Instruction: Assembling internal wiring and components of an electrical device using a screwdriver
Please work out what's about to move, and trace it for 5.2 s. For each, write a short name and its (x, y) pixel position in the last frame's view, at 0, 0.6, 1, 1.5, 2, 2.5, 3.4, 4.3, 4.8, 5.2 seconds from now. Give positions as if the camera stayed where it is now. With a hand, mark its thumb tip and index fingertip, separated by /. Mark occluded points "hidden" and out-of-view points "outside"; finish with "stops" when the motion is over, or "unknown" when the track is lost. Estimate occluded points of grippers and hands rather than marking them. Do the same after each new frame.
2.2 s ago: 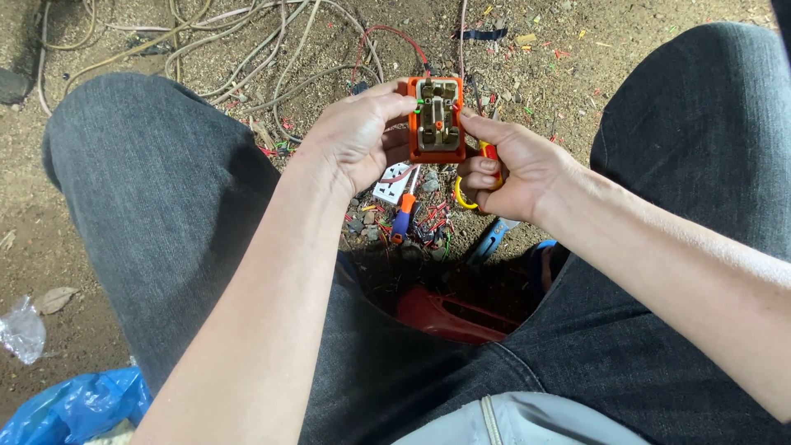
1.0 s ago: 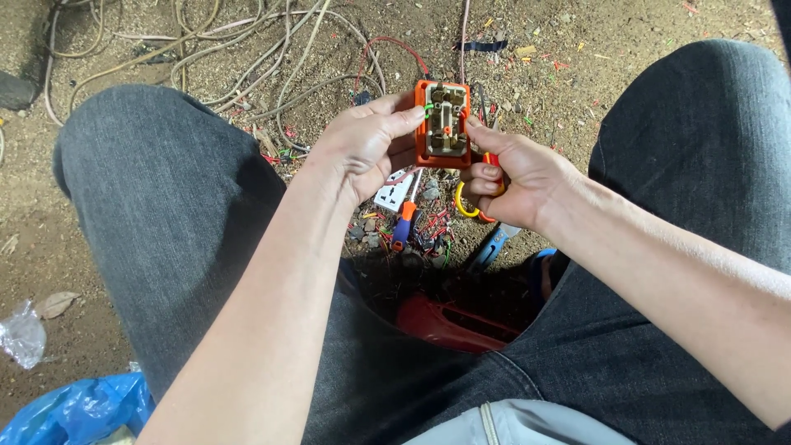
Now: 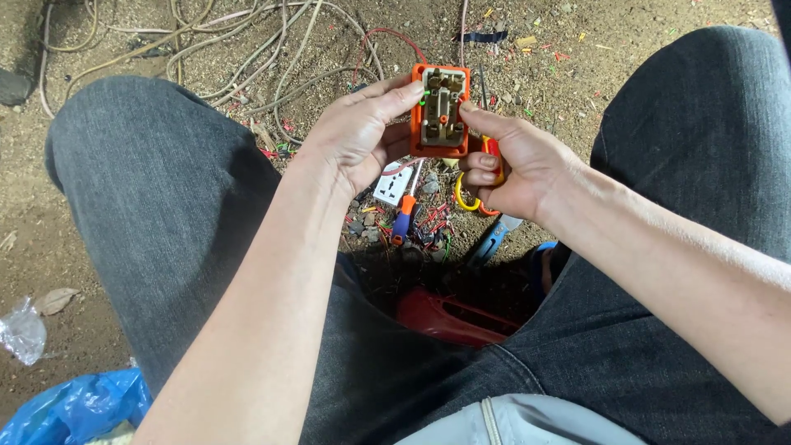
orange electrical socket housing: (440, 111) (438, 119) (439, 129) (444, 134) (433, 129) (440, 129) (445, 133) (445, 125) (444, 128) (431, 119)
yellow and red screwdriver: (489, 146) (489, 154) (484, 154) (486, 167) (480, 154) (486, 158) hidden hidden hidden (484, 144)
left hand: (415, 92)/(416, 76) (421, 100)/(421, 91) (434, 101)/(419, 101) (438, 111)/(425, 102) (425, 103)/(413, 102) (428, 103)/(415, 101) (438, 108)/(424, 103) (432, 110)/(431, 93) (441, 102)/(423, 97) (414, 99)/(405, 99)
right hand: (466, 110)/(465, 114) (467, 120)/(463, 123) (455, 113)/(457, 120) (463, 129)/(461, 130) (464, 131)/(466, 132) (457, 120)/(462, 126) (469, 129)/(468, 154) (470, 125)/(470, 154) (476, 127)/(466, 147) (459, 108)/(458, 109)

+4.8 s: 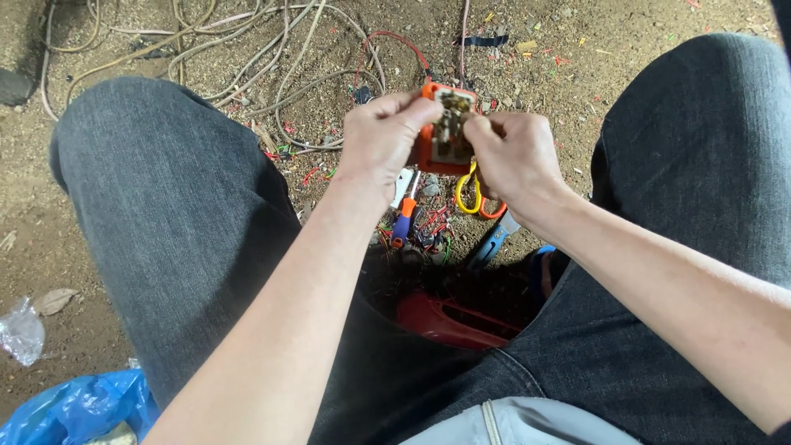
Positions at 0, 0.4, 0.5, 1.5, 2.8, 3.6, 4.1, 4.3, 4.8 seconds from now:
orange electrical socket housing: (446, 129) (434, 120) (434, 121) (442, 127) (441, 122) (446, 117) (449, 113) (446, 109) (443, 104)
left hand: (443, 102)/(426, 98) (416, 100)/(408, 100) (418, 96)/(405, 99) (427, 105)/(418, 103) (418, 104)/(420, 96) (416, 103)/(424, 87) (415, 111)/(418, 78) (414, 110)/(416, 76) (412, 103)/(416, 63)
right hand: (478, 127)/(468, 147) (462, 108)/(461, 110) (462, 107)/(459, 109) (455, 111)/(468, 128) (462, 123)/(461, 120) (466, 125)/(464, 119) (472, 122)/(464, 123) (474, 123)/(474, 122) (472, 121)/(475, 121)

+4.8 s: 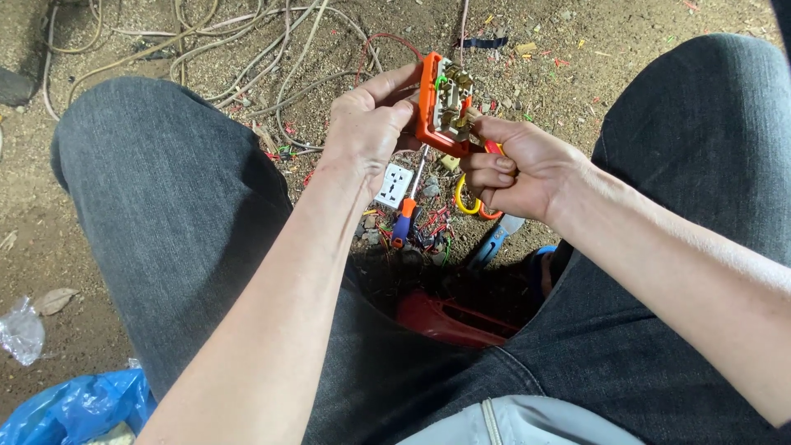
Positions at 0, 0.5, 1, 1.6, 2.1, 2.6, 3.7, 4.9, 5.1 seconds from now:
left hand: (412, 105)/(417, 65) (415, 103)/(419, 63) (413, 108)/(418, 65) (420, 91)/(424, 93) (433, 85)/(430, 87) (425, 93)/(431, 88) (415, 88)/(433, 91) (436, 98)/(427, 92) (435, 97)/(427, 91)
right hand: (473, 123)/(475, 122) (472, 119)/(471, 121) (472, 118)/(466, 117) (471, 119)/(471, 120) (469, 110)/(476, 107) (473, 113)/(473, 117) (473, 109)/(469, 110) (464, 109)/(464, 109) (465, 109)/(464, 111)

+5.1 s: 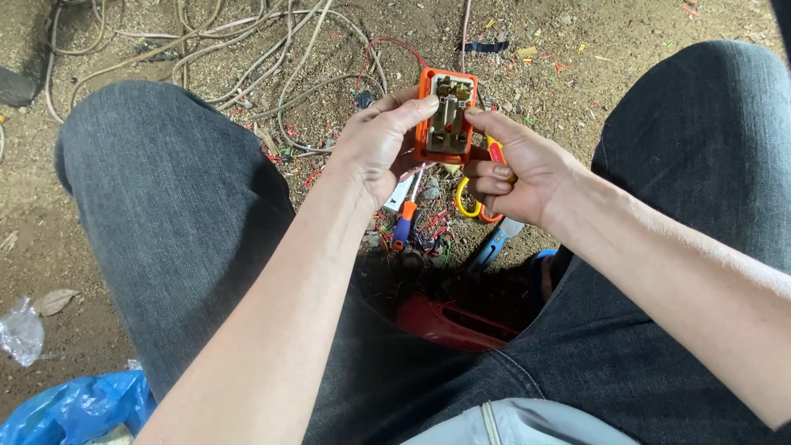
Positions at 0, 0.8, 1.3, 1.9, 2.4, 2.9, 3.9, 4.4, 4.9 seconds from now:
orange electrical socket housing: (446, 116) (432, 112) (429, 109) (431, 109) (433, 108) (435, 115) stops
yellow and red screwdriver: (494, 151) (496, 147) (494, 149) (493, 125) (492, 130) (492, 153) (499, 151) stops
left hand: (438, 99)/(429, 92) (407, 89)/(427, 93) (402, 93)/(421, 97) (406, 89)/(425, 87) (434, 98)/(421, 53) (444, 100)/(423, 54) (432, 103)/(429, 68) (421, 98)/(424, 65) (416, 101)/(415, 72)
right hand: (467, 111)/(466, 113) (470, 110)/(459, 105) (466, 115)/(460, 108) (469, 112)/(465, 105) (466, 118)/(462, 108) (467, 121)/(460, 123) (476, 126)/(472, 113) (473, 123)/(469, 111) (468, 120)/(466, 106)

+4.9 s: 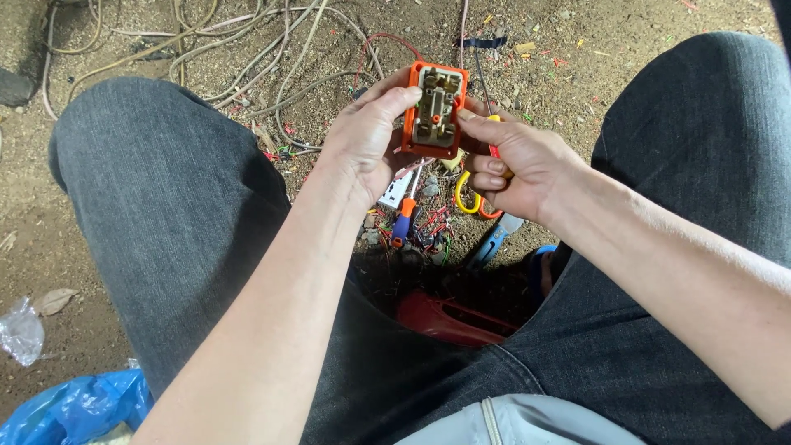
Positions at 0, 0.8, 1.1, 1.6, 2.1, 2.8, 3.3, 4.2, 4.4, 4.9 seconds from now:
yellow and red screwdriver: (494, 143) (492, 140) (495, 114) (492, 116) (491, 150) stops
left hand: (413, 97)/(413, 68) (425, 103)/(438, 93) (416, 90)/(423, 91) (427, 104)/(417, 96) (445, 116)/(428, 88) (436, 121)/(431, 91) (437, 119)/(433, 92) (430, 105)/(427, 84) (432, 103)/(425, 81) (427, 104)/(421, 78)
right hand: (466, 116)/(464, 103) (463, 116)/(459, 103) (469, 105)/(468, 103) (458, 108)/(464, 107) (461, 112)/(462, 114) (474, 112)/(472, 123) (477, 112)/(469, 114) stops

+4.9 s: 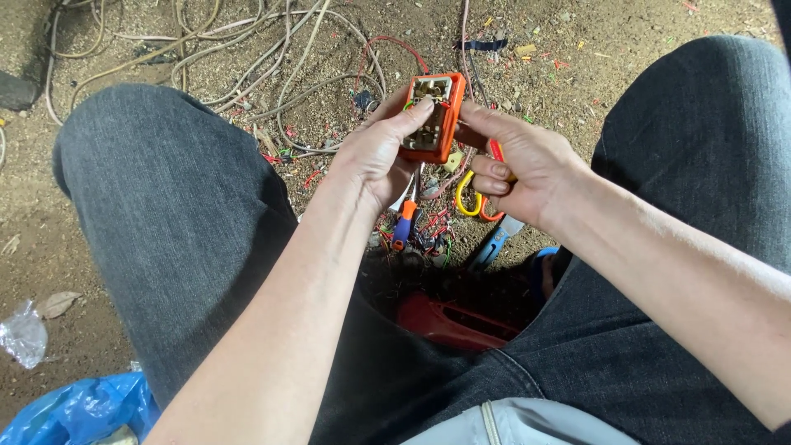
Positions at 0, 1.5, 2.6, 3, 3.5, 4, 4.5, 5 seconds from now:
orange electrical socket housing: (433, 117) (406, 100) (405, 100) (406, 102) (409, 104) stops
left hand: (427, 107)/(421, 81) (403, 90)/(388, 59) (400, 91)/(389, 55) (401, 96)/(394, 61) (403, 95)/(396, 62) stops
right hand: (469, 107)/(468, 117) (480, 128)/(440, 94) (475, 140)/(436, 93) (477, 142)/(438, 100) (475, 144)/(439, 105) (475, 145)/(442, 106) (472, 145)/(446, 115) (472, 146)/(446, 119)

